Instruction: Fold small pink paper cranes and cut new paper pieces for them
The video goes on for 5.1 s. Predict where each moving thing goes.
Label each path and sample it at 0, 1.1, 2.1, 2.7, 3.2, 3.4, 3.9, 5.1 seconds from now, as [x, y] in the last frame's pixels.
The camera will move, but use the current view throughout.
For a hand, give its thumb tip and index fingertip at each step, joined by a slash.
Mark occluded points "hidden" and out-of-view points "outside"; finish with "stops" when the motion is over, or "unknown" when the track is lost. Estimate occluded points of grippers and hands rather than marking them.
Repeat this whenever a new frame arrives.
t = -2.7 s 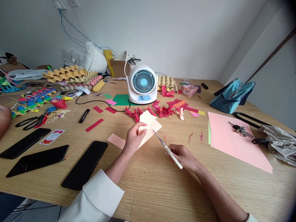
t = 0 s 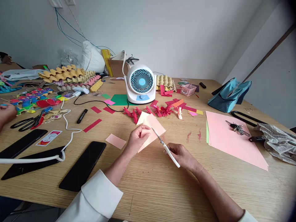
pink paper folded into a triangle: [151, 132] [153, 133] [154, 135] [154, 135] [151, 138] [150, 139] [151, 142] [153, 145]
left hand: [150, 133]/[150, 129] [151, 135]/[152, 132] [153, 136]/[154, 134] [152, 135]/[153, 133] [150, 132]/[149, 131] [150, 132]/[149, 130] [151, 134]/[152, 132] [152, 134]/[154, 133]

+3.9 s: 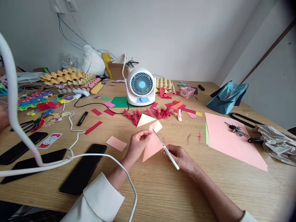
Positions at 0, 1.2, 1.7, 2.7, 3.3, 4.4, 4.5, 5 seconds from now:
white-handled scissors: [166, 149] [165, 150] [166, 151] [165, 152] [165, 151] [165, 150] [165, 150] [175, 139]
pink paper folded into a triangle: [152, 144] [153, 146] [153, 148] [152, 151] [152, 151] [151, 152] [151, 152] [153, 150]
right hand: [162, 153]/[167, 158] [162, 152]/[168, 159] [162, 152]/[169, 158] [161, 152]/[167, 158] [161, 153]/[169, 159] [162, 151]/[168, 158] [162, 150]/[167, 158] [174, 143]/[179, 146]

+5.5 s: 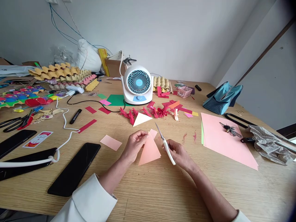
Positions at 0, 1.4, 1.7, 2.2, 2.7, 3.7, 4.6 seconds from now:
white-handled scissors: [165, 144] [175, 137] [173, 138] [170, 139] [172, 138] [163, 150] [162, 151]
pink paper folded into a triangle: [149, 150] [157, 140] [156, 140] [153, 145] [151, 142] [145, 135] [143, 134]
left hand: [150, 135]/[148, 138] [155, 141]/[158, 140] [156, 141]/[159, 141] [153, 139]/[156, 136] [152, 138]/[153, 134] [148, 135]/[146, 123] [145, 134]/[144, 122]
right hand: [162, 147]/[164, 151] [165, 142]/[168, 140] [162, 147]/[166, 142] [160, 149]/[164, 144] [162, 146]/[165, 142] [159, 153]/[159, 159] [159, 155]/[161, 161]

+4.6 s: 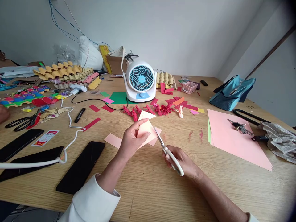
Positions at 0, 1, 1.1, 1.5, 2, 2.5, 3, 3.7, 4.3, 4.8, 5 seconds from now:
pink paper folded into a triangle: [148, 133] [147, 133] [147, 133] [149, 134] [149, 135] [149, 136] [151, 138] [152, 139] [154, 143] stops
left hand: [149, 133]/[147, 120] [149, 132]/[147, 121] [149, 133]/[147, 122] [150, 135]/[149, 127] [152, 135]/[150, 127] [151, 136]/[151, 127] [153, 137]/[154, 130] [154, 138]/[155, 131] [155, 140]/[156, 133] stops

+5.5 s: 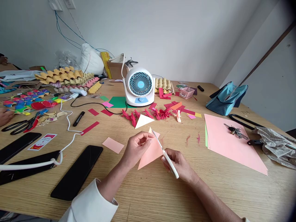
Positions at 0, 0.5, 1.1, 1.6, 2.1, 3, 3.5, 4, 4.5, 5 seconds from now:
white-handled scissors: [165, 154] [165, 154] [165, 154] [165, 153] [169, 147] [191, 137] [194, 139] stops
pink paper folded into a triangle: [151, 151] [151, 152] [151, 154] [151, 155] [152, 153] [154, 142] [160, 142] [164, 139] [162, 141] [164, 142]
narrow pink paper strip: [157, 135] [157, 135] [157, 135] [157, 135] [157, 135] [157, 135] [157, 135] [104, 128] [124, 135] [130, 148]
small pink paper rectangle: [113, 145] [113, 145] [113, 145] [113, 145] [113, 145] [113, 145] [113, 145] [113, 145] [122, 155] [122, 171]
left hand: [152, 140]/[153, 139] [152, 140]/[154, 140] [153, 141]/[155, 141] [153, 142]/[155, 142] [153, 142]/[155, 142] [152, 139]/[148, 130] [159, 144]/[155, 142] [122, 124]/[118, 116] [128, 143]/[123, 134] [114, 169]/[127, 147]
right hand: [160, 157]/[167, 163] [159, 157]/[166, 163] [160, 158]/[166, 163] [160, 157]/[166, 163] [165, 149]/[171, 156] [189, 138]/[189, 137] [165, 149]/[168, 152] [172, 145]/[174, 152] [171, 147]/[173, 153] [174, 146]/[177, 152]

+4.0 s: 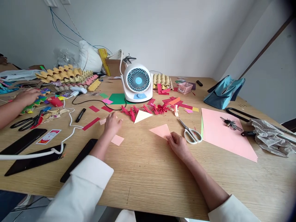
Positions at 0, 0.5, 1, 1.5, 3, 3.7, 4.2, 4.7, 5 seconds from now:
pink paper folded into a triangle: [161, 131] [159, 133] [161, 134] [163, 134] [169, 138] [168, 138] [165, 137] stops
narrow pink paper strip: [104, 121] [123, 128] [128, 138] [123, 151] hidden [181, 105] [181, 105] hidden hidden
small pink paper rectangle: [117, 140] [122, 146] [122, 159] [129, 153] hidden [171, 100] stops
left hand: [122, 118]/[118, 111] [128, 136]/[124, 128] [116, 158]/[127, 140] [121, 153]/[125, 148] [163, 147]/[166, 139] [163, 146]/[166, 141] [160, 141]/[163, 136] [161, 142]/[158, 138] [159, 141]/[158, 140]

